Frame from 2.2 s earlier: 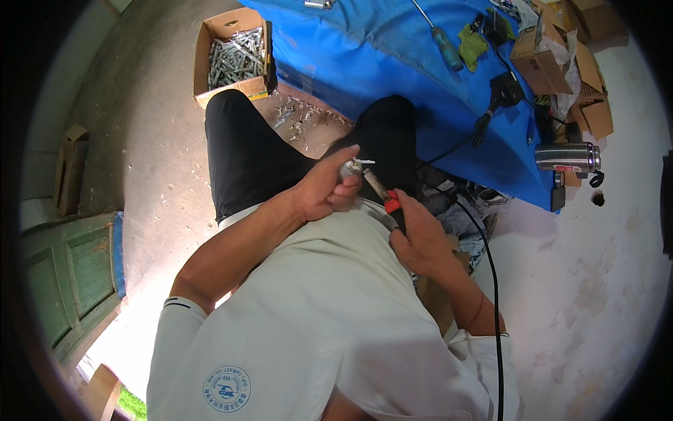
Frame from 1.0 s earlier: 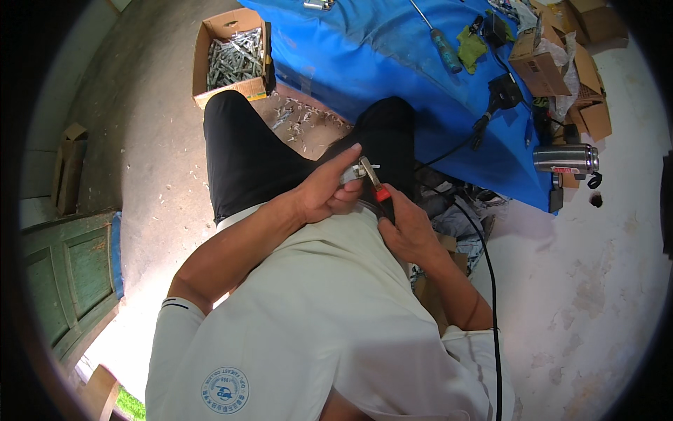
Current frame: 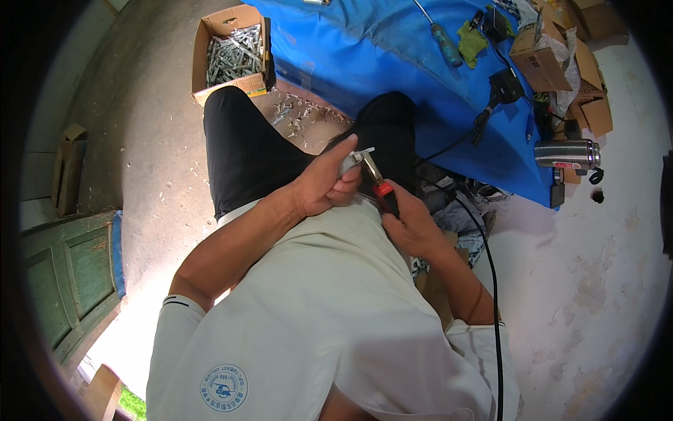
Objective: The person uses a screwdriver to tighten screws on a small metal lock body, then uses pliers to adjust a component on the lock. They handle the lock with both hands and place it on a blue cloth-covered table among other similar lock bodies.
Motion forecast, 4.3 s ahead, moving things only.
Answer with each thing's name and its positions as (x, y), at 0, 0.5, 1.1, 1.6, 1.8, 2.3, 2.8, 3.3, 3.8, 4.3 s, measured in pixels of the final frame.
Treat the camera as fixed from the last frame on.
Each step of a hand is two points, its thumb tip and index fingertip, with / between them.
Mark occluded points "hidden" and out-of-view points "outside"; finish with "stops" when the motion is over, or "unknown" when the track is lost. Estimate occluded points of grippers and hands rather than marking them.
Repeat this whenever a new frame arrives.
small silver lock body: (349, 162) (351, 163) (351, 164) (354, 161) (356, 159) (364, 166) (360, 163) (355, 164) (324, 152) (327, 161)
red and black pliers: (383, 187) (382, 187) (385, 186) (388, 184) (390, 180) (410, 166) (408, 174) (403, 166) (391, 157) (482, 82)
left hand: (353, 139)/(344, 177) (354, 141)/(344, 179) (354, 142)/(345, 180) (351, 137)/(347, 175) (352, 138)/(344, 177) (362, 146)/(344, 187) (357, 144)/(344, 178) (346, 140)/(332, 174) (322, 136)/(310, 171) (321, 137)/(315, 178)
right hand: (388, 216)/(382, 184) (387, 214)/(386, 179) (386, 213)/(390, 178) (388, 208)/(397, 171) (391, 201)/(400, 164) (411, 169)/(421, 144) (415, 188)/(418, 156) (416, 173)/(413, 142) (400, 183)/(392, 155) (469, 81)/(470, 87)

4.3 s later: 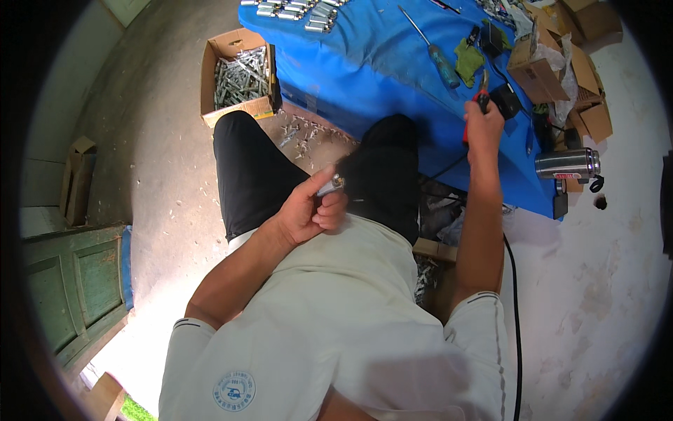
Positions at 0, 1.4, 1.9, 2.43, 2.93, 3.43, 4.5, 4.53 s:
small silver lock body: (331, 186) (328, 189) (342, 183) (345, 185) (341, 180) stops
red and black pliers: (478, 102) (464, 86) stops
left hand: (326, 164)/(320, 202) (322, 158)/(329, 201) (333, 166)/(342, 196) (335, 169)/(339, 195) (331, 163)/(330, 197) stops
right hand: (467, 101)/(468, 107) (348, 183)/(343, 181) (356, 176)/(351, 188) (352, 176)/(345, 187) (362, 180)/(355, 177) (358, 183)/(350, 175) stops

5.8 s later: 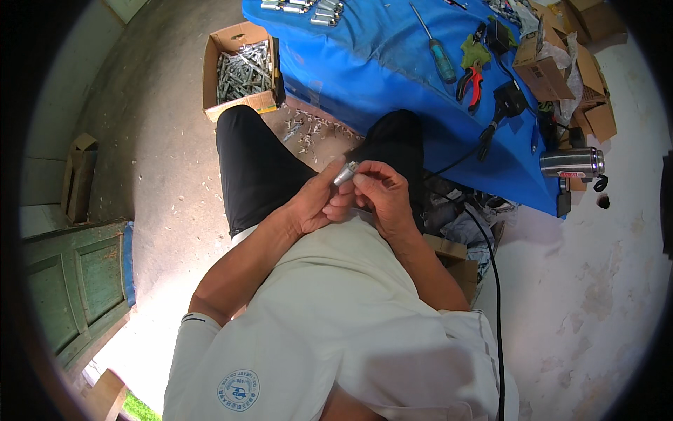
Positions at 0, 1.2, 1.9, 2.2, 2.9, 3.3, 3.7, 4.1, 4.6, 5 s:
small silver lock body: (345, 174) (337, 172) (338, 172) (343, 173) (346, 172) (348, 171) (348, 171) (349, 171) (361, 175) (357, 171)
teal-handled screwdriver: (437, 51) (437, 51) (447, 136) (479, 181) (449, 232) (443, 232) (443, 231) (438, 227) (445, 226) (442, 216)
right hand: (359, 178)/(356, 170) (447, 74)/(468, 67) (474, 163)/(474, 145) (513, 219)/(509, 194) (490, 272)/(498, 240) (480, 271)/(487, 239) (476, 271)/(488, 238) (470, 267)/(483, 237) (480, 264)/(491, 234) (479, 252)/(488, 218)

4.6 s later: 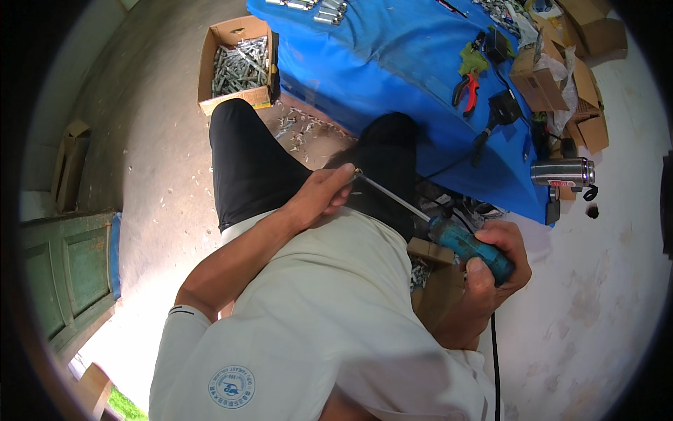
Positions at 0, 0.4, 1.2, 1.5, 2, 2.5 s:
small silver lock body: (353, 175) (350, 170) (355, 176) (355, 174) (341, 161) (335, 163)
teal-handled screwdriver: (437, 226) (436, 216) (442, 217) (451, 221) (483, 116) (440, 60)
left hand: (350, 167)/(343, 193) (354, 173)/(345, 197) (364, 184)/(353, 200) (364, 181)/(351, 197) (342, 161)/(343, 187) (335, 166)/(336, 191)
right hand: (471, 265)/(482, 236) (471, 253)/(480, 220) (459, 239)/(479, 214) (476, 243)/(490, 220) (501, 131)/(504, 121) (429, 66)/(443, 60)

